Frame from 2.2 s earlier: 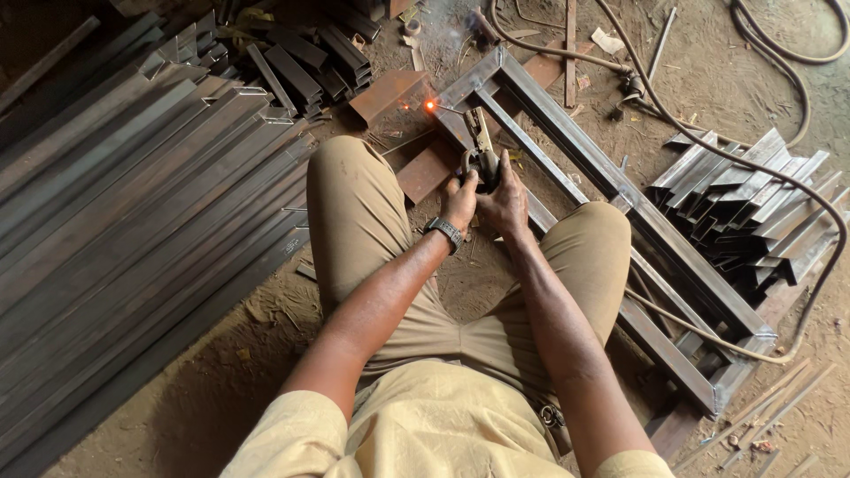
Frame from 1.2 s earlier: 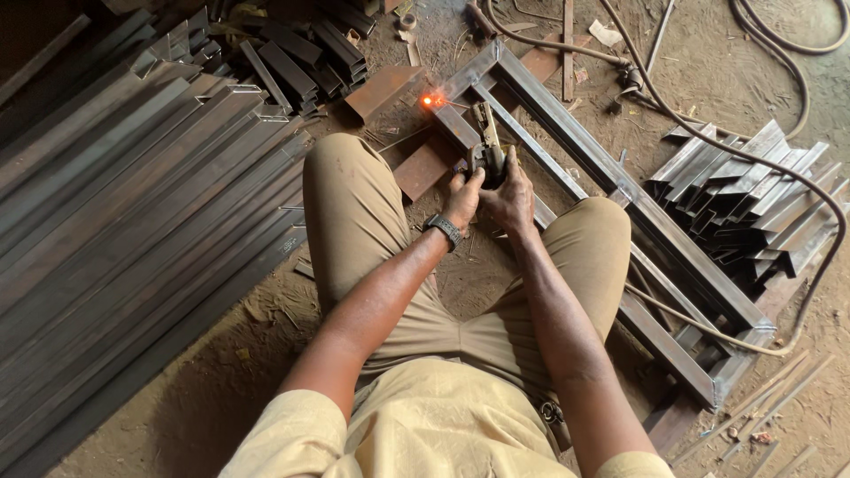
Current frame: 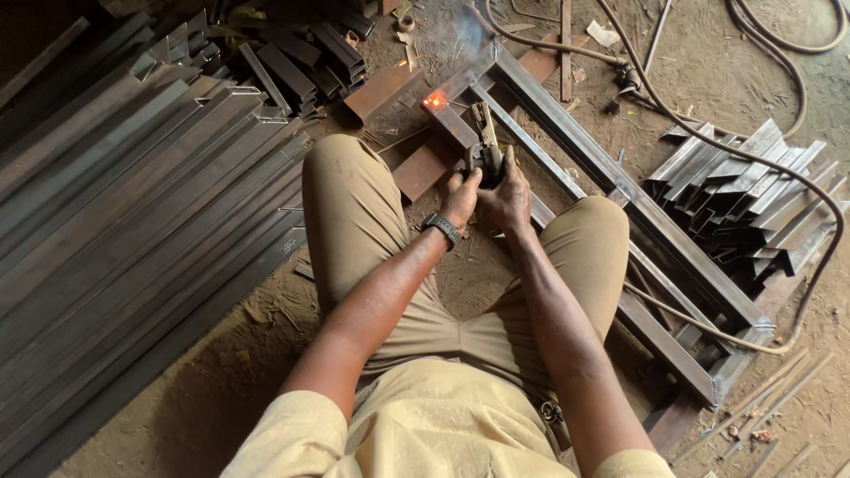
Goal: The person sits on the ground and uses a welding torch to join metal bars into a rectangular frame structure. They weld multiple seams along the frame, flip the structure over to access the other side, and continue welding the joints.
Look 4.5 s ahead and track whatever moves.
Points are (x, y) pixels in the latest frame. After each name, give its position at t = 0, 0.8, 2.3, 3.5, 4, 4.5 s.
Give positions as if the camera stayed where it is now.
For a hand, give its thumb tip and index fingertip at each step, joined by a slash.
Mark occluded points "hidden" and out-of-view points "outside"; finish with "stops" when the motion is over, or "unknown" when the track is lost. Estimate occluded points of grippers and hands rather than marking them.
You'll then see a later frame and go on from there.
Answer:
left hand: (477, 170)/(478, 172) (478, 169)/(482, 171) (478, 171)/(482, 171) (485, 172)/(484, 167) (485, 195)/(486, 191) (481, 185)/(492, 198)

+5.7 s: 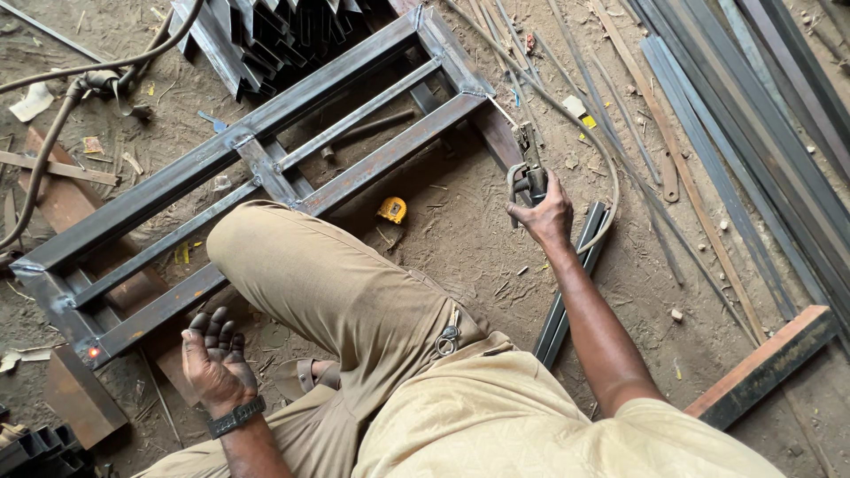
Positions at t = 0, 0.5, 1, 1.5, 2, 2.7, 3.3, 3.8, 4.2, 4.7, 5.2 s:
welding electrode holder with cable: (530, 166) (535, 170) (534, 167) (533, 168) (536, 163) (529, 163) (539, 168) (549, 171) (525, 204) hidden hidden
rectangular welded steel frame: (270, 173) (270, 173) (270, 173) (270, 173) (270, 173) (270, 173) (270, 173) (270, 173) (270, 173) (280, 168) (298, 161)
left hand: (184, 332)/(203, 317) (187, 331)/(205, 316) (181, 338)/(200, 321) (182, 338)/(201, 321) (178, 339)/(198, 322) (177, 343)/(197, 326) (184, 337)/(202, 320) (199, 326)/(213, 310) (246, 310)/(244, 306) (271, 268)/(229, 243) (259, 253)/(258, 243)
right hand: (512, 202)/(548, 171) (514, 207)/(545, 178) (514, 203)/(545, 177) (509, 203)/(545, 175) (512, 197)/(545, 171) (507, 198)/(542, 171) (513, 201)/(547, 178) (520, 198)/(551, 175) (524, 215)/(535, 206) (494, 258)/(498, 226) (419, 176)/(396, 134)

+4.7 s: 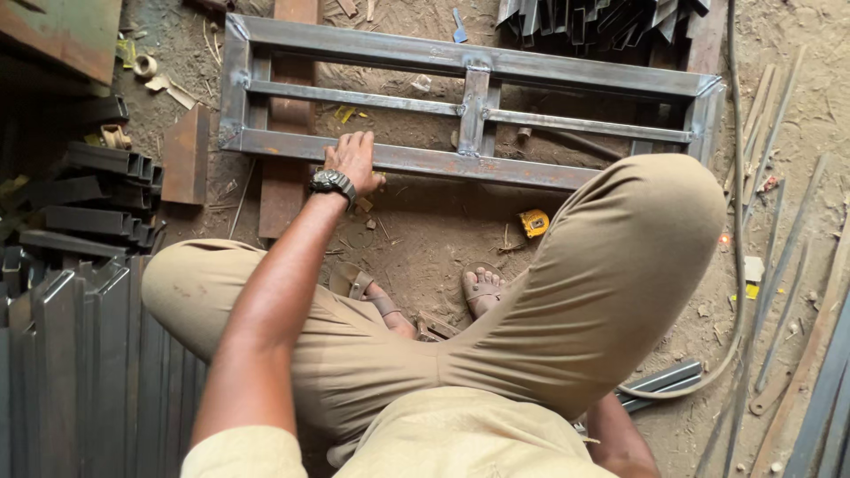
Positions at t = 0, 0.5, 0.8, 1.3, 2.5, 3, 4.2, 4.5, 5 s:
rectangular welded steel frame: (473, 113) (478, 116) (489, 132) (494, 131) (477, 102) (472, 88) (456, 130) (454, 134) (439, 134)
left hand: (382, 180)/(369, 134) (372, 158)/(378, 150) (385, 164)/(391, 155) (393, 160)/(396, 151) (364, 100)/(363, 92) (350, 48)/(354, 3) (349, 125)/(353, 111) (352, 132)/(355, 121) (342, 133)/(342, 121)
right hand: (550, 319)/(575, 297) (556, 208)/(570, 161) (536, 187)/(548, 141) (539, 176)/(548, 137) (616, 136)/(612, 114) (571, 132)/(571, 97) (528, 148)/(535, 137) (525, 151)/(525, 138) (507, 149)/(517, 127)

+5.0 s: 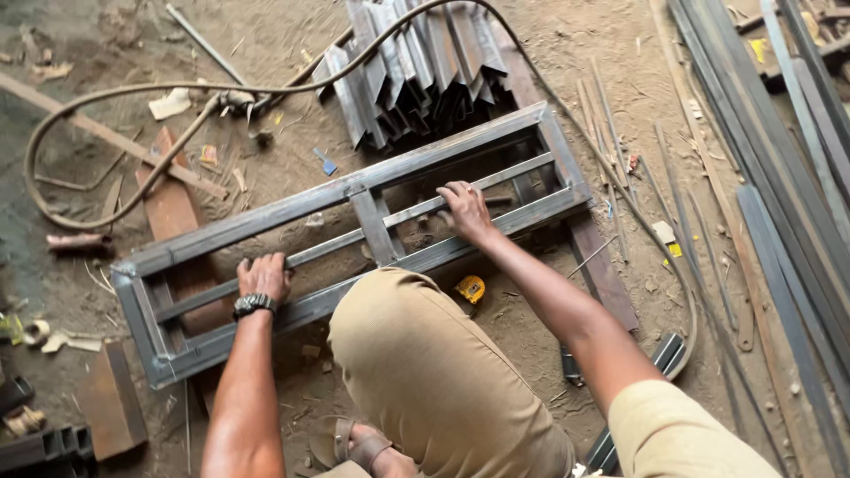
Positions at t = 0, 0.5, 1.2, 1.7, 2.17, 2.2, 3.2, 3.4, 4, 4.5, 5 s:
welding electrode holder with cable: (570, 364) (587, 315) (654, 350) (757, 320) (742, 287) (742, 285) (748, 287) (758, 281) (740, 283) (754, 292) (758, 290)
rectangular welded steel frame: (376, 227) (366, 216) (401, 244) stops
left hand: (288, 270)/(282, 260) (285, 261)/(274, 242) (529, 290)/(508, 272) (631, 311)/(599, 261) (631, 303)/(597, 254) (631, 303)/(597, 254) (631, 305)/(599, 255) stops
right hand: (441, 213)/(440, 192) (546, 324)/(573, 304) (600, 335)/(621, 324) (677, 265)/(665, 254) (612, 260)/(667, 231) (611, 261)/(666, 231) (604, 260)/(662, 230) (614, 260)/(669, 234) (603, 258)/(659, 232) (602, 262)/(657, 235) (607, 263)/(664, 232)

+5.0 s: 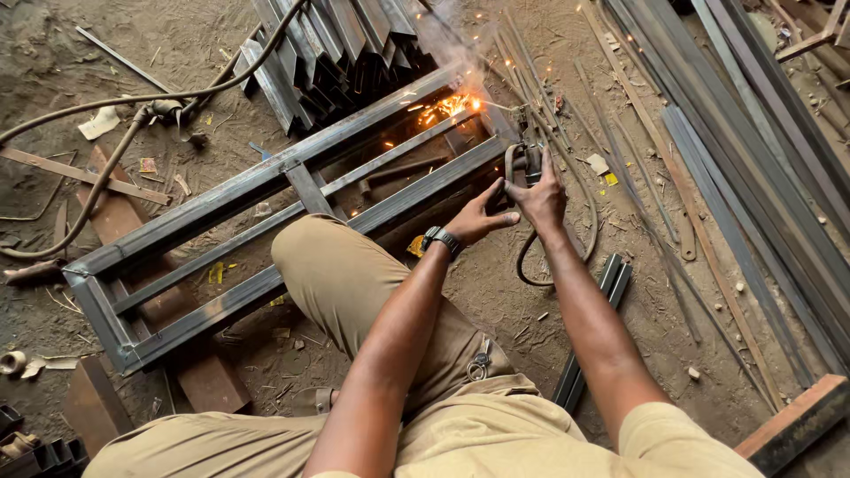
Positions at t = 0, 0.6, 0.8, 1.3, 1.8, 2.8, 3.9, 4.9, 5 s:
welding electrode holder with cable: (529, 154) (526, 158) (526, 159) (527, 157) (524, 160) (524, 160) (522, 156) (512, 100) (511, 97)
left hand: (517, 221)/(499, 177) (515, 222)/(496, 181) (516, 221)/(496, 180) (516, 222)/(497, 179) (515, 224)/(494, 182) (515, 225)/(495, 182) (512, 221)/(492, 179) (490, 239)/(472, 217) (493, 248)/(476, 225)
right hand: (500, 182)/(553, 144) (498, 186)/(549, 149) (498, 188)/(547, 150) (501, 185)/(552, 151) (498, 188)/(548, 153) (497, 188)/(549, 152) (494, 185)/(546, 147) (489, 140)/(538, 101) (489, 137)/(538, 98)

